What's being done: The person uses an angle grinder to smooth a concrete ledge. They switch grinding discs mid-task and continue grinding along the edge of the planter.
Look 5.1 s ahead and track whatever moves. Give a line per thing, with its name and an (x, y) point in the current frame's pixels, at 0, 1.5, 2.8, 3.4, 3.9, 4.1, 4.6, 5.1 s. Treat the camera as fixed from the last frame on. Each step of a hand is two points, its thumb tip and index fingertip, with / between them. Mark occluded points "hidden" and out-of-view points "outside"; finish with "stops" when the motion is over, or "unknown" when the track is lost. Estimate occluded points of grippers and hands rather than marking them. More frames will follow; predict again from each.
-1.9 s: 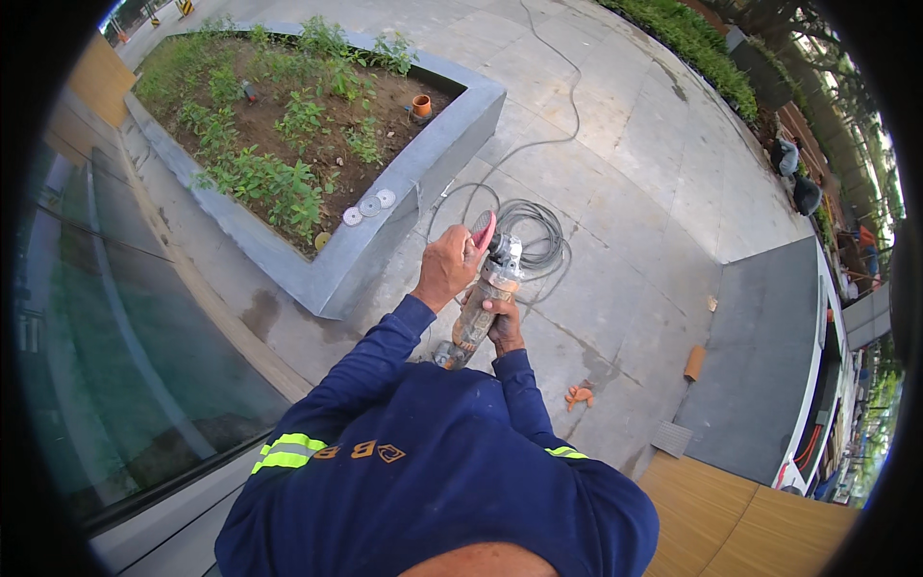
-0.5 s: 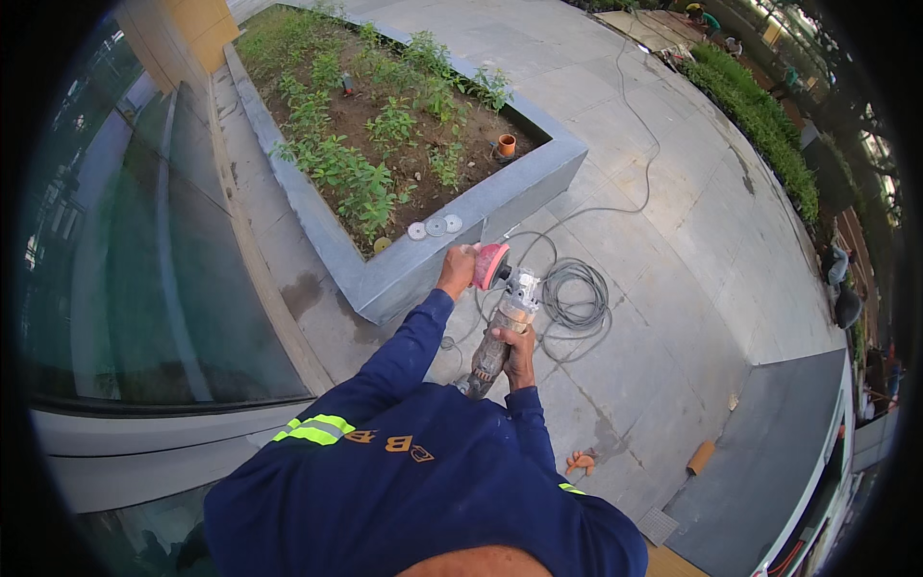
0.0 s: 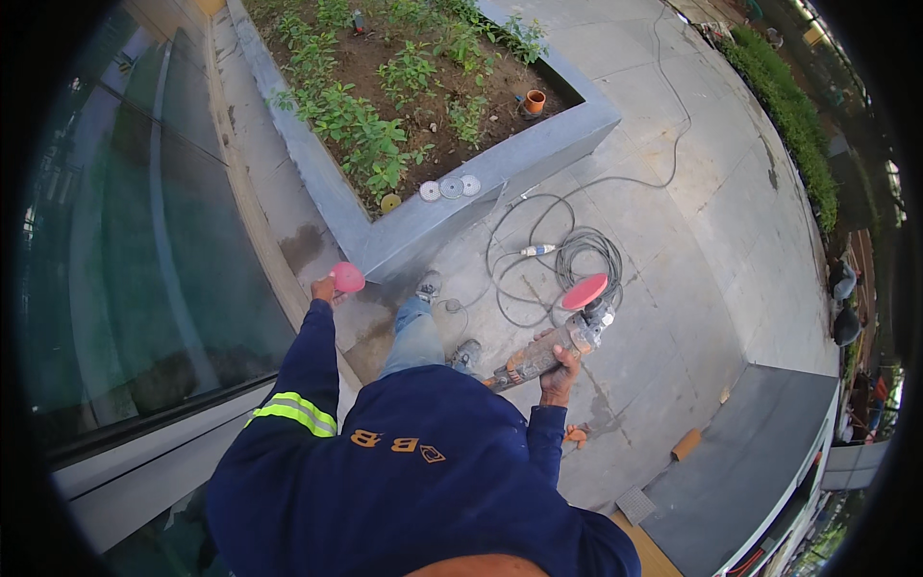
angle grinder: (555, 346) (497, 369) (542, 306) (504, 288) (506, 287) (507, 290) (495, 290) (497, 290)
pink polishing disc: (346, 277) (404, 222) stops
gray honeycomb polishing disc with yellow back: (451, 188) (460, 196) (493, 245) (464, 254) (470, 252) (462, 238) (462, 241) (418, 196)
left hand: (333, 271)/(335, 273) (461, 194)/(461, 200) (522, 190)/(576, 187) (459, 200)/(515, 218) (478, 207)/(514, 219) (475, 203)/(505, 220) (474, 210)/(496, 206) (397, 158)/(464, 160)
right hand: (557, 350)/(562, 327) (506, 371)/(511, 365) (500, 322)/(547, 308) (464, 294)/(514, 291) (464, 295)/(516, 283) (465, 300)/(513, 284) (459, 301)/(504, 283) (456, 300)/(505, 289)

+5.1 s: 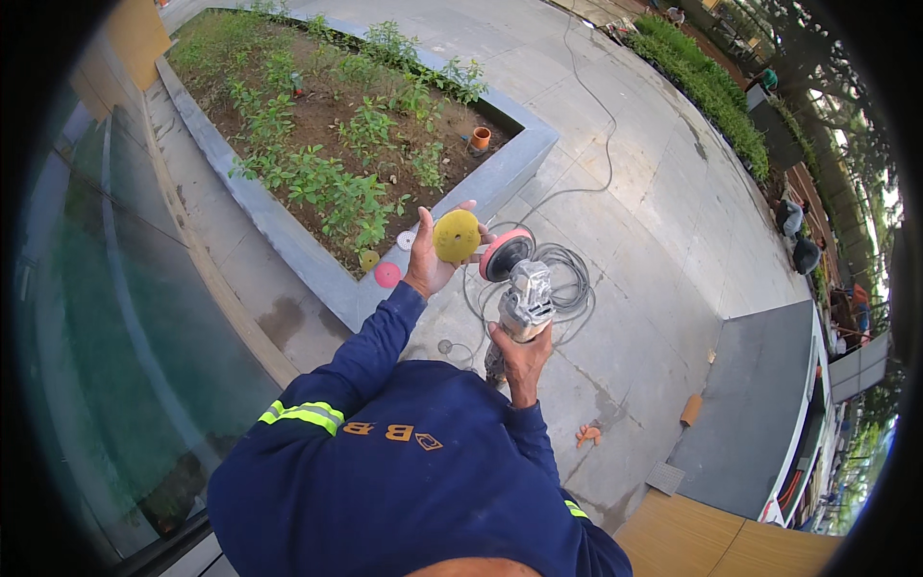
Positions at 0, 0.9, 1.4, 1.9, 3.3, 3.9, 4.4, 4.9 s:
angle grinder: (524, 307) (516, 309) (517, 308) (520, 308) (570, 326) (567, 332) (561, 334) (548, 336)
gray honeycomb polishing disc with yellow back: (456, 237) (487, 250) (491, 249) (494, 251) (622, 266) (613, 276) stops
left hand: (418, 208)/(472, 202) (476, 224)/(514, 228) (478, 224)/(517, 229) (481, 233)/(519, 232) (608, 290)/(622, 261) (675, 272)/(675, 260) (612, 236)/(624, 213) (609, 295)/(631, 256)
right hand: (493, 324)/(527, 305) (486, 328)/(520, 306) (488, 326)/(522, 305) (490, 326)/(522, 305) (592, 333)/(583, 293) (587, 340)/(571, 304) (584, 338)/(569, 304) (576, 334)/(572, 300)

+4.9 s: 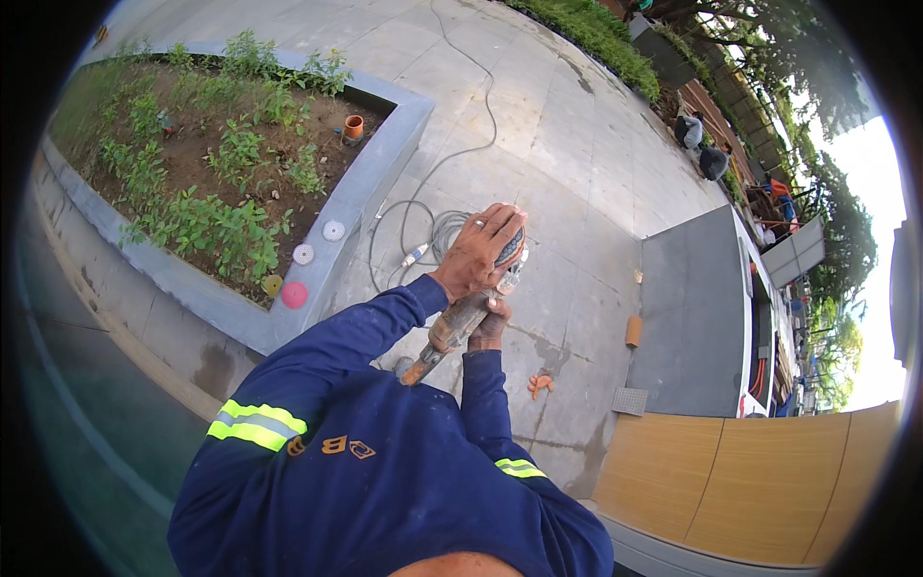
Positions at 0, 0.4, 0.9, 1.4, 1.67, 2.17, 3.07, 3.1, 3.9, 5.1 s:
angle grinder: (464, 313) (456, 314) (460, 301) (453, 303) (482, 304) (471, 317) (440, 353) (443, 352) (442, 341) (367, 327)
gray honeycomb polishing disc with yellow back: (509, 245) (503, 246) (489, 244) (477, 242) (507, 251) (503, 250) (429, 300) (432, 299) (434, 286) (379, 287)
left hand: (512, 259)/(525, 215) (516, 272)/(513, 219) (520, 222)/(514, 194) (519, 189)/(501, 137) (466, 342)/(471, 305) (439, 355)/(434, 363) (407, 459)/(400, 467) (407, 463)/(399, 472) (464, 432)/(457, 436) (359, 358)/(344, 345)
right hand: (491, 304)/(478, 269) (481, 300)/(469, 271) (473, 304)/(453, 275) (476, 304)/(448, 273) (495, 308)/(479, 276) (499, 305)/(471, 287) (447, 331)/(428, 337) (451, 330)/(431, 335) (452, 319)/(433, 321) (377, 311)/(371, 310)

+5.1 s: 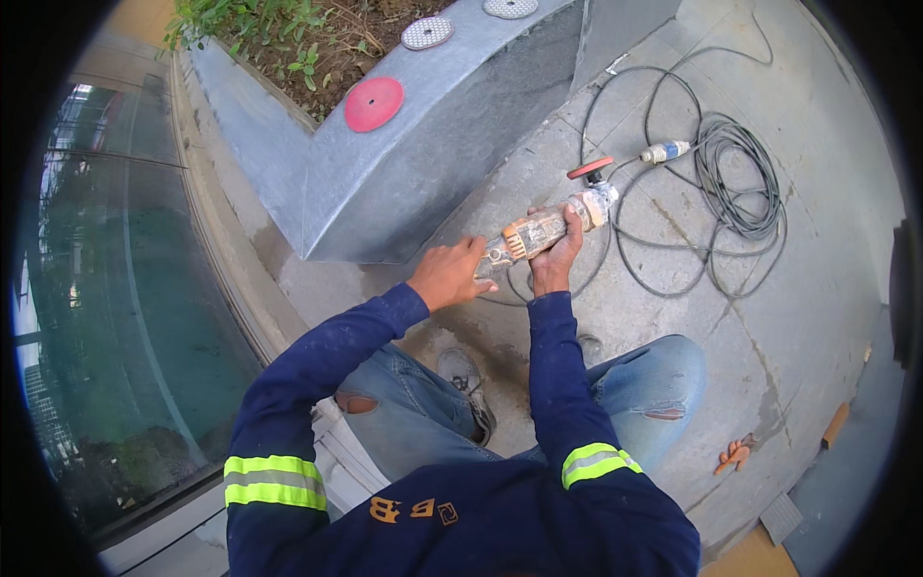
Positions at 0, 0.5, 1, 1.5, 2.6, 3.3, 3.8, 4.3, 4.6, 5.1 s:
angle grinder: (537, 232) (521, 224) (515, 229) (493, 238) (455, 218) (433, 244) (438, 246) (454, 221) (425, 236) (453, 214)
gray honeycomb polishing disc with yellow back: (590, 163) (565, 145) (560, 146) (531, 156) (455, 145) (421, 171) (431, 175) (456, 147) (412, 158) (461, 140)
left hand: (494, 287)/(474, 250) (478, 284)/(462, 259) (475, 262)/(462, 262) (445, 290)/(436, 253) (289, 174)/(257, 185) unknown
right hand: (569, 208)/(558, 204) (545, 194)/(537, 188) (542, 199)/(537, 193) (512, 208)/(506, 201) (442, 206)/(460, 195) (415, 237)/(439, 219) (424, 235)/(444, 219) (445, 202)/(460, 192) (408, 231)/(435, 211) (446, 195)/(461, 186)

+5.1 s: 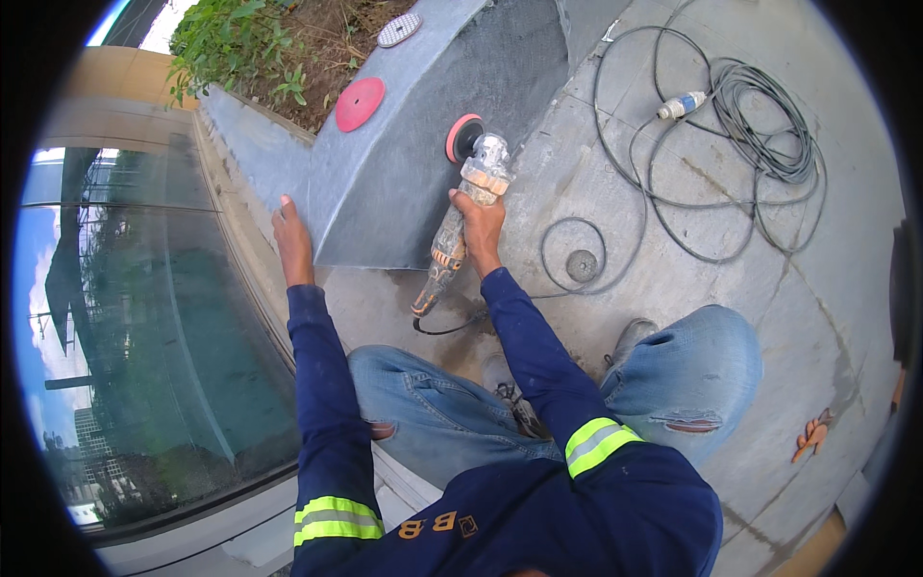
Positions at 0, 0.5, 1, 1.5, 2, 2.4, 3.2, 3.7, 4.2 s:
angle grinder: (467, 212) (463, 239) (456, 236) (454, 242) (454, 247) (455, 257) (474, 253) (468, 252) (464, 245)
gray honeycomb polishing disc with yellow back: (459, 136) (460, 169) (455, 161) (443, 167) (439, 173) (437, 184) (470, 182) (470, 181) (474, 173)
left hand: (287, 200)/(281, 208) (273, 200)/(277, 202) (256, 200)/(280, 198) (245, 201)/(279, 189) (234, 215)/(275, 194) (230, 207)/(266, 193) (271, 203)/(273, 214) (286, 197)/(278, 210) (287, 200)/(278, 212)
right hand: (455, 193)/(472, 182) (454, 221)/(466, 213) (446, 217)/(460, 208) (442, 226)/(457, 214) (443, 233)/(456, 220) (442, 240)/(455, 227) (468, 229)/(476, 222) (465, 225)/(472, 219) (464, 219)/(475, 211)

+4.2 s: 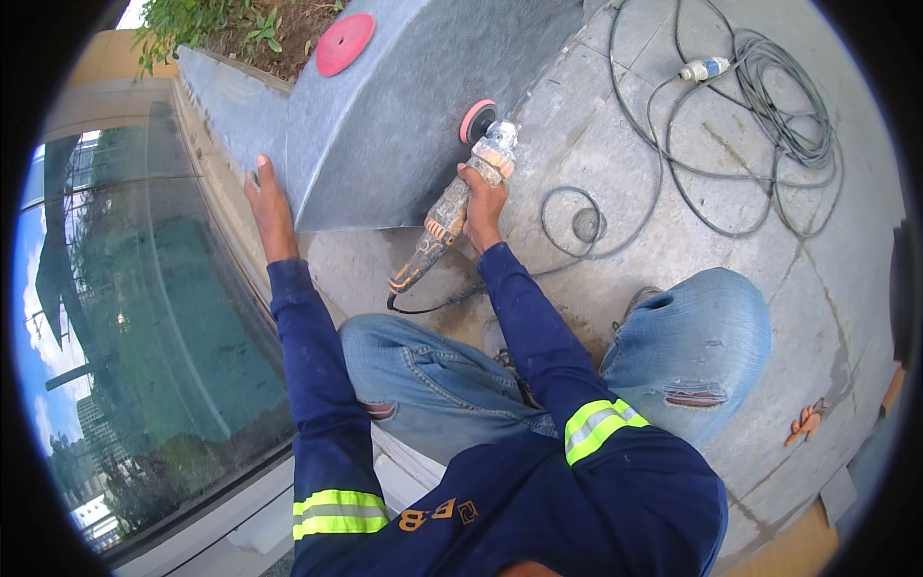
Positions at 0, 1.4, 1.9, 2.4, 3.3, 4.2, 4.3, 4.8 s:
angle grinder: (461, 198) (457, 214) (459, 209) (461, 203) (516, 97) (507, 97) (514, 77) (505, 71)
gray honeycomb polishing disc with yellow back: (473, 120) (460, 143) (463, 138) (462, 129) (522, 24) (501, 20) outside outside
right hand: (462, 170)/(474, 161) (452, 189)/(467, 181) (454, 187)/(468, 178) (453, 179)/(469, 171) (517, 66)/(523, 67) (497, 74)/(513, 66) (504, 53)/(521, 46) (490, 44)/(514, 35)

